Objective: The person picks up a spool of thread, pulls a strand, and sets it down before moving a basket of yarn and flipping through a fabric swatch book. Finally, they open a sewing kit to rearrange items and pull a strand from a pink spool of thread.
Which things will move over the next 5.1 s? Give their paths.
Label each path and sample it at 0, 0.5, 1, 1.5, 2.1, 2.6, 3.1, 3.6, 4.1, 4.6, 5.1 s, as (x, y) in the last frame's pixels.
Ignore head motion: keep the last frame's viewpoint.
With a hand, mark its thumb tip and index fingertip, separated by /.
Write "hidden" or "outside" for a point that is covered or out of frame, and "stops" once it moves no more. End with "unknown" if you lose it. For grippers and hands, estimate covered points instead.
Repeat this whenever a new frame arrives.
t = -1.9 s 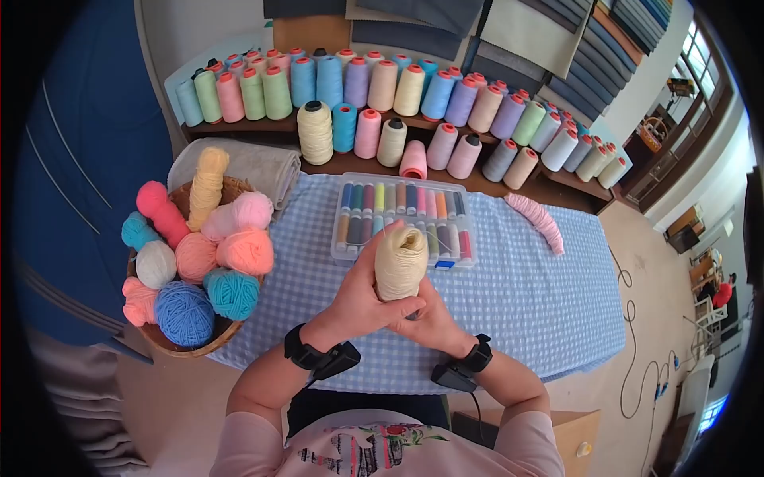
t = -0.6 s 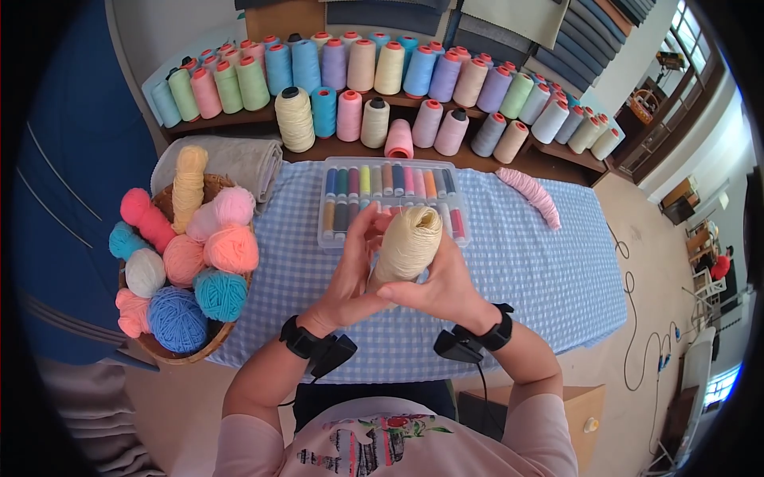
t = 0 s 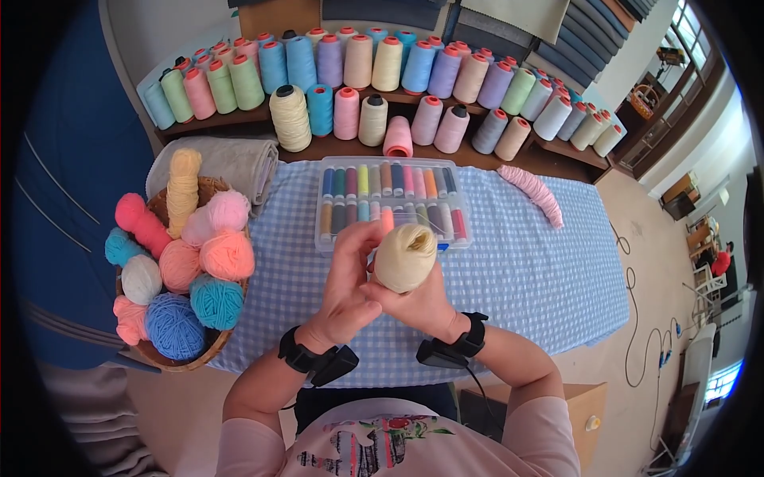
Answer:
long cream thread spool on black cone: (403, 259) (399, 265) (404, 258) (402, 265) (402, 275) (377, 270) (386, 260) (370, 259) (357, 258) (365, 248) (331, 269)
left hand: (376, 303)/(368, 217) (409, 305)/(397, 240) (407, 284)/(407, 248) (395, 299)/(400, 268) (392, 303)/(399, 281) (386, 308)/(386, 268) (346, 240)/(372, 216) unknown
right hand: (365, 286)/(375, 246) (358, 294)/(374, 246) (356, 284)/(373, 242) (360, 284)/(375, 246) (367, 303)/(378, 249) (380, 317)/(379, 258) (441, 302)/(446, 260) (415, 295)/(411, 273) (417, 303)/(407, 271) (421, 279)/(408, 246) (413, 293)/(379, 269)

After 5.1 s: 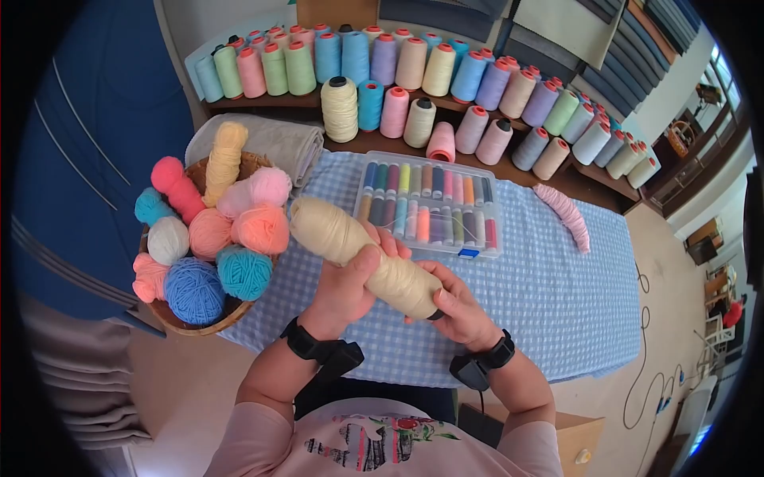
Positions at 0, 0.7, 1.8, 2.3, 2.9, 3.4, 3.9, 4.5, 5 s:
long cream thread spool on black cone: (365, 256) (372, 250) (381, 238) (422, 215) (444, 203) (465, 198) (458, 205) (434, 215) (440, 205)
left hand: (371, 257)/(380, 237) (372, 241)/(393, 224) (398, 260)/(391, 209) (398, 260)/(393, 232) (393, 254)/(397, 276) (365, 237)/(364, 246) (251, 374)/(246, 373) (293, 386)/(308, 365) (430, 265)/(423, 245)
right hand: (441, 291)/(411, 265) (438, 286)/(402, 279) (408, 315)/(417, 261) (422, 296)/(455, 248) (449, 271)/(461, 239) (472, 259)/(473, 229) (491, 263)/(451, 242) (462, 286)/(440, 246) (440, 296)/(460, 244)

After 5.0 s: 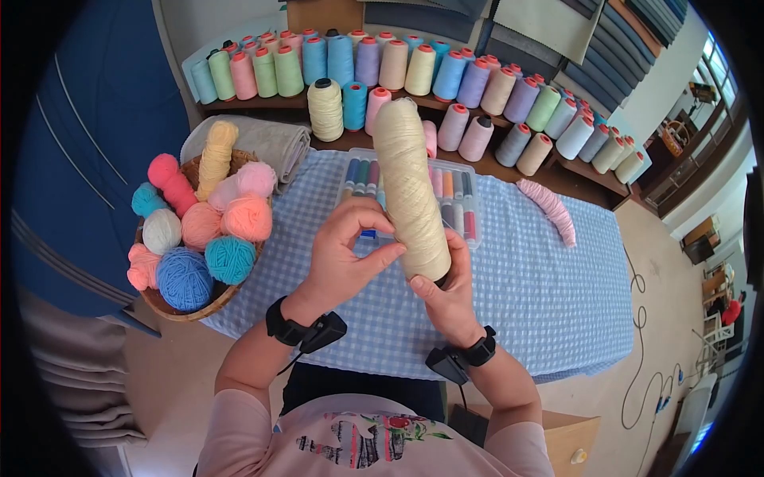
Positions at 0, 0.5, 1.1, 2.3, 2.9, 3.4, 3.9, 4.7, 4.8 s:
long cream thread spool on black cone: (412, 193) (401, 200) (421, 201) (375, 238) (386, 238) (379, 240) (378, 230) stops
left hand: (400, 249)/(392, 229) (383, 237)/(376, 232) (351, 223)/(354, 224) (307, 215)/(334, 211) (338, 234)/(334, 200) (307, 216)/(331, 204) (314, 221)/(294, 180) (341, 221)/(342, 195) (350, 229)/(352, 203)
right hand: (411, 280)/(433, 231) (422, 282)/(423, 233) (466, 253)/(417, 238) (457, 262)/(395, 278) (454, 254)/(397, 266) (453, 259)/(394, 265) (455, 262)/(396, 261) (423, 279)/(400, 246) (422, 279)/(406, 242)

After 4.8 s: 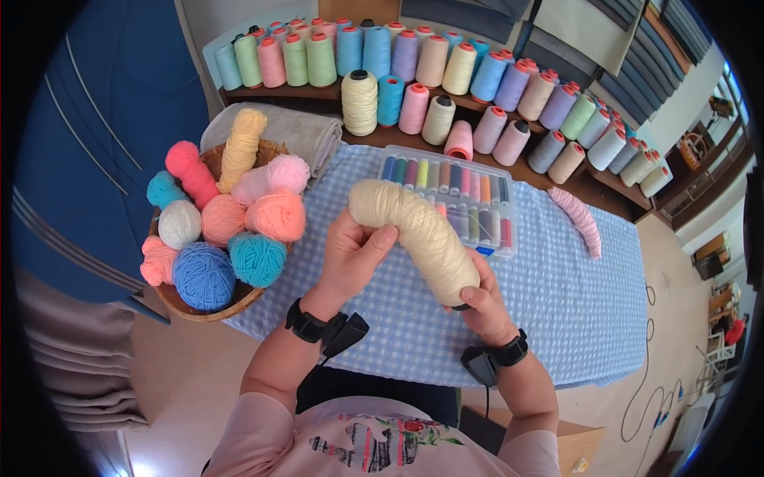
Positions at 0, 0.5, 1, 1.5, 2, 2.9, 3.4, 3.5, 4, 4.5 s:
long cream thread spool on black cone: (424, 235) (441, 226) (442, 212) (411, 235) (505, 197) (543, 202) stops
slim light pink yarn skein: (580, 219) (580, 219) (580, 219) (580, 219) (580, 219) (620, 202) (438, 204) (343, 214) (192, 264) (208, 266)
left hand: (395, 236)/(397, 207) (397, 236)/(405, 193) (422, 264)/(432, 237) (421, 257)/(428, 227) (426, 259)/(442, 240) (430, 266)/(441, 260) (433, 249)/(446, 246) (416, 247)/(430, 245) (434, 244)/(437, 257) (450, 254)/(453, 259)
right hand: (465, 290)/(445, 249) (470, 293)/(445, 252) (440, 278)/(473, 235) (451, 288)/(478, 240) (522, 251)/(545, 214) (610, 207)/(606, 213) (462, 283)/(427, 222) (385, 309)/(354, 235) (209, 338)/(216, 264) (232, 337)/(203, 315)

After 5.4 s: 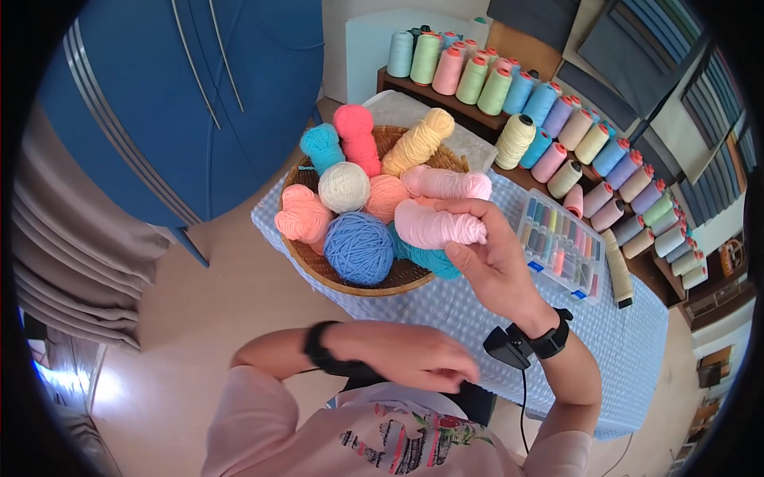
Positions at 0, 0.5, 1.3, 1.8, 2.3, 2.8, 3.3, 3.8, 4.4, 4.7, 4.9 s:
slim light pink yarn skein: (434, 227) (428, 250) (359, 257) (359, 266) stops
blue yarn ball: (358, 248) (366, 254) (323, 209) (333, 206) (354, 220) (373, 217) (373, 217) (373, 217) (386, 178) (382, 219) (379, 216)
white yarn ball: (344, 187) (344, 187) (344, 187) (344, 187) (344, 187) (342, 186) (316, 168) (333, 182) (343, 187) (349, 189) (353, 191)
left hand: (452, 390)/(472, 380) (336, 260)/(388, 239) (307, 239)/(321, 169) (317, 237)/(330, 163) (332, 255)/(358, 186) (327, 200)/(360, 162) (302, 186)/(321, 152) (331, 199)/(362, 155) (382, 210)/(405, 141) (372, 252)/(412, 184) (364, 236)/(387, 162)
right hand: (447, 247)/(450, 208) (444, 281)/(446, 244) (366, 289)/(349, 266) (417, 345)/(407, 317) (428, 355)/(424, 339) (438, 361)/(434, 347) (445, 366)/(439, 353) (445, 369)/(438, 355) (454, 380)/(448, 364) unknown

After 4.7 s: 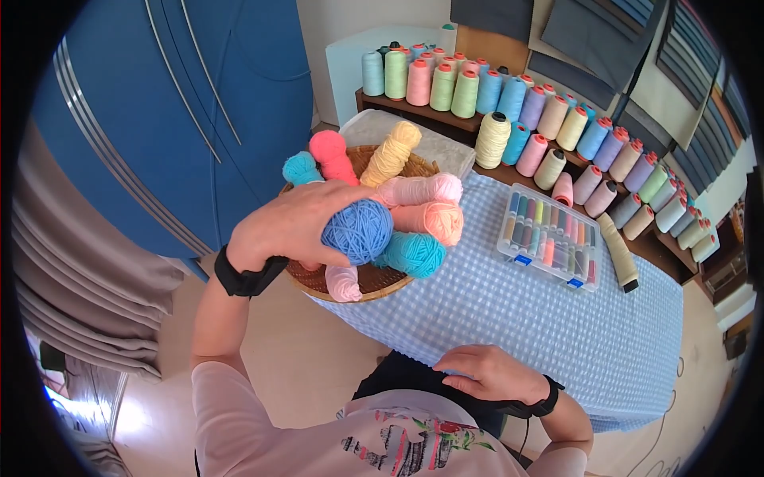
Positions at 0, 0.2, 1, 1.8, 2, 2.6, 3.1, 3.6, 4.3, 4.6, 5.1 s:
slim light pink yarn skein: (343, 279) (343, 279) (343, 279) (343, 279) (343, 279) (343, 279) (343, 279) (338, 275) (339, 262) (339, 262) (340, 256)
blue yarn ball: (357, 230) (354, 228) (354, 228) (343, 229) (383, 186) (394, 173) (361, 184) (347, 205) stops
white yarn ball: (318, 206) (320, 207) (302, 195) (294, 200) (294, 200) (294, 200) hidden hidden hidden hidden hidden
round peach yarn ball: (355, 202) (355, 202) (355, 202) (355, 202) (355, 202) (355, 208) (290, 191) (283, 186) (296, 183) (299, 188) (304, 187)
large teal yarn skein: (413, 254) (413, 254) (413, 254) (413, 254) (413, 254) (413, 254) (413, 254) (398, 251) (376, 247) (397, 245) (411, 247)
left hand: (343, 260)/(373, 194) (334, 246)/(350, 177) (293, 202)/(311, 170) (351, 176)/(368, 166) (351, 188)/(366, 176) (350, 229)/(358, 221) (287, 224)/(307, 180) (291, 217)/(303, 165) (306, 217)/(307, 160) (306, 221)/(311, 165) (310, 221)/(314, 165)

